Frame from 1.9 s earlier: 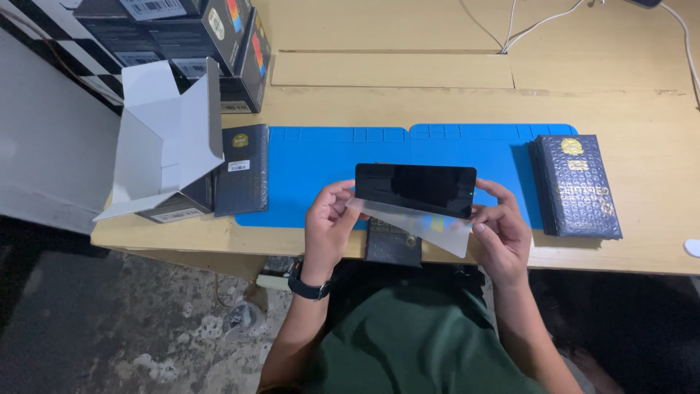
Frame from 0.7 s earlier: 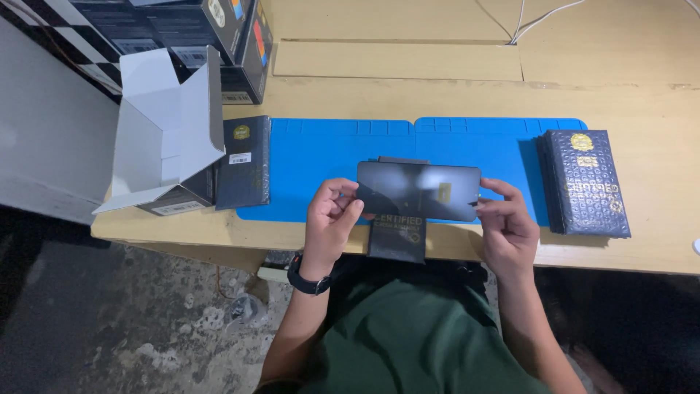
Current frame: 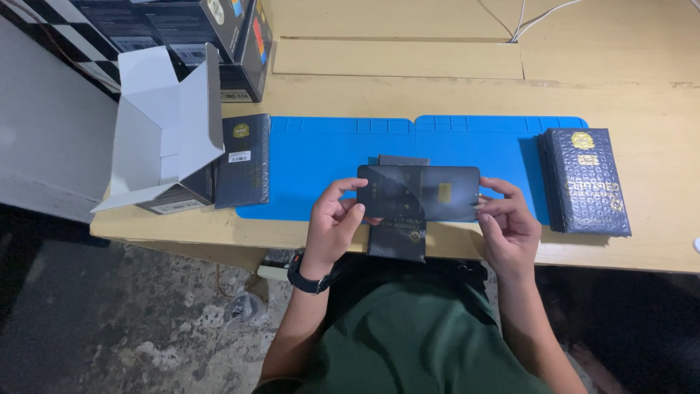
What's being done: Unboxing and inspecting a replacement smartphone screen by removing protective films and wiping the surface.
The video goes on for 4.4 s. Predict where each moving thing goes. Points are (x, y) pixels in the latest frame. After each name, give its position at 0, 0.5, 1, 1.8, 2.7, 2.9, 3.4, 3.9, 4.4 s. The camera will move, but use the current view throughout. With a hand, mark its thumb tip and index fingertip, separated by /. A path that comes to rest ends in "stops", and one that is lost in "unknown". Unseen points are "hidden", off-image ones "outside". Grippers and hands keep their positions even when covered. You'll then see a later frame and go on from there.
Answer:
smartphone screen with orange flex cable: (419, 193) (420, 205) (420, 210) (421, 211) (421, 217) (420, 217) (410, 192) (384, 156) (407, 169)
clear protective film with gold print: (419, 194) (420, 205) (420, 207) (421, 204) (423, 213) (422, 215) (411, 192) (384, 156) (407, 169)
left hand: (359, 207)/(363, 186) (360, 203)/(357, 173) (364, 197)/(367, 186) (365, 198)/(369, 189) (371, 204)/(373, 196) (370, 202)/(373, 195) (358, 194)/(360, 185) (369, 204)/(359, 169) (377, 218)/(372, 182)
right hand: (483, 211)/(482, 213) (488, 212)/(486, 215) (491, 208)/(487, 213) (494, 207)/(490, 212) (501, 208)/(495, 219) (500, 213)/(496, 225) (497, 204)/(495, 205) (423, 256)/(409, 211) (424, 232)/(415, 172)

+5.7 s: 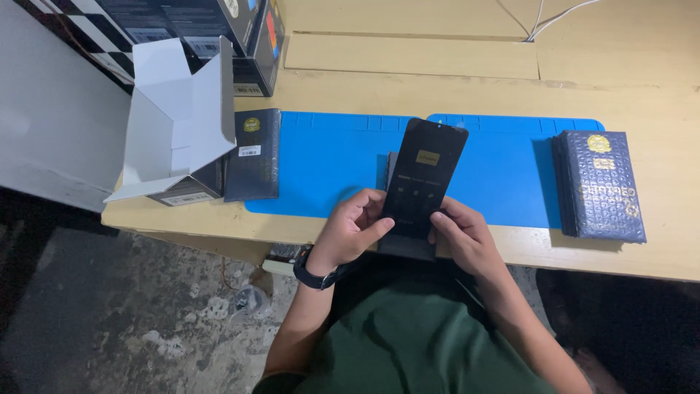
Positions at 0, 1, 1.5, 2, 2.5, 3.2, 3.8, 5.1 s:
smartphone screen with orange flex cable: (423, 177) (437, 171) (390, 165) (382, 165) (376, 165) (373, 166) (373, 167) (338, 155)
clear protective film with gold print: (423, 177) (437, 171) hidden hidden hidden hidden hidden hidden
left hand: (395, 221)/(393, 202) (420, 232)/(420, 183) (367, 195)/(380, 165) (369, 200)/(368, 163) (368, 207)/(369, 168) (364, 229)/(363, 159) (362, 229)/(358, 155) (363, 210)/(324, 151)
right hand: (438, 213)/(419, 207) (431, 228)/(427, 190) (415, 238)/(404, 201) (418, 232)/(405, 199) (414, 239)/(398, 214) (411, 249)/(391, 233) (413, 250)/(393, 227) (414, 258)/(402, 262)

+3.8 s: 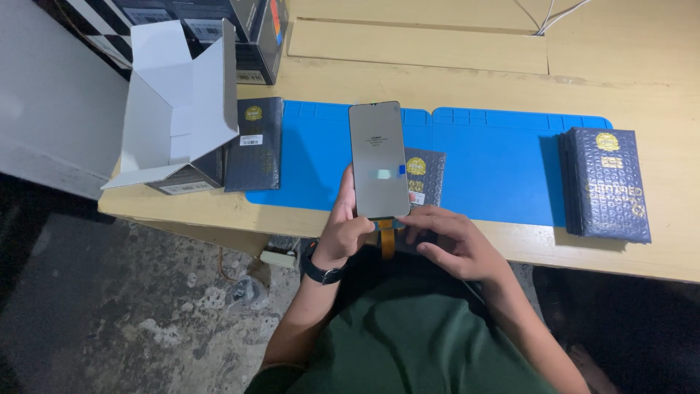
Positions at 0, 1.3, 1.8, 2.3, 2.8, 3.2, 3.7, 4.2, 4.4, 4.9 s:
smartphone screen with orange flex cable: (380, 160) (345, 147) (400, 165) (412, 176) (416, 178) (418, 179) (418, 178) (417, 179) (418, 178) (393, 163)
left hand: (367, 223)/(365, 148) (368, 204)/(329, 143) (398, 221)/(381, 157) (412, 238)/(400, 169) (411, 233)/(404, 168) (410, 232)/(403, 168) (414, 238)/(406, 172) (410, 232)/(404, 168) (412, 233)/(407, 170) (396, 214)/(384, 160)
right hand: (419, 246)/(399, 221) (421, 254)/(408, 258) (432, 249)/(421, 228) (423, 250)/(423, 218) (422, 246)/(423, 219) (423, 245)/(424, 220) (427, 248)/(422, 223) (427, 249)/(421, 232) (426, 248)/(424, 225) (432, 230)/(449, 177)

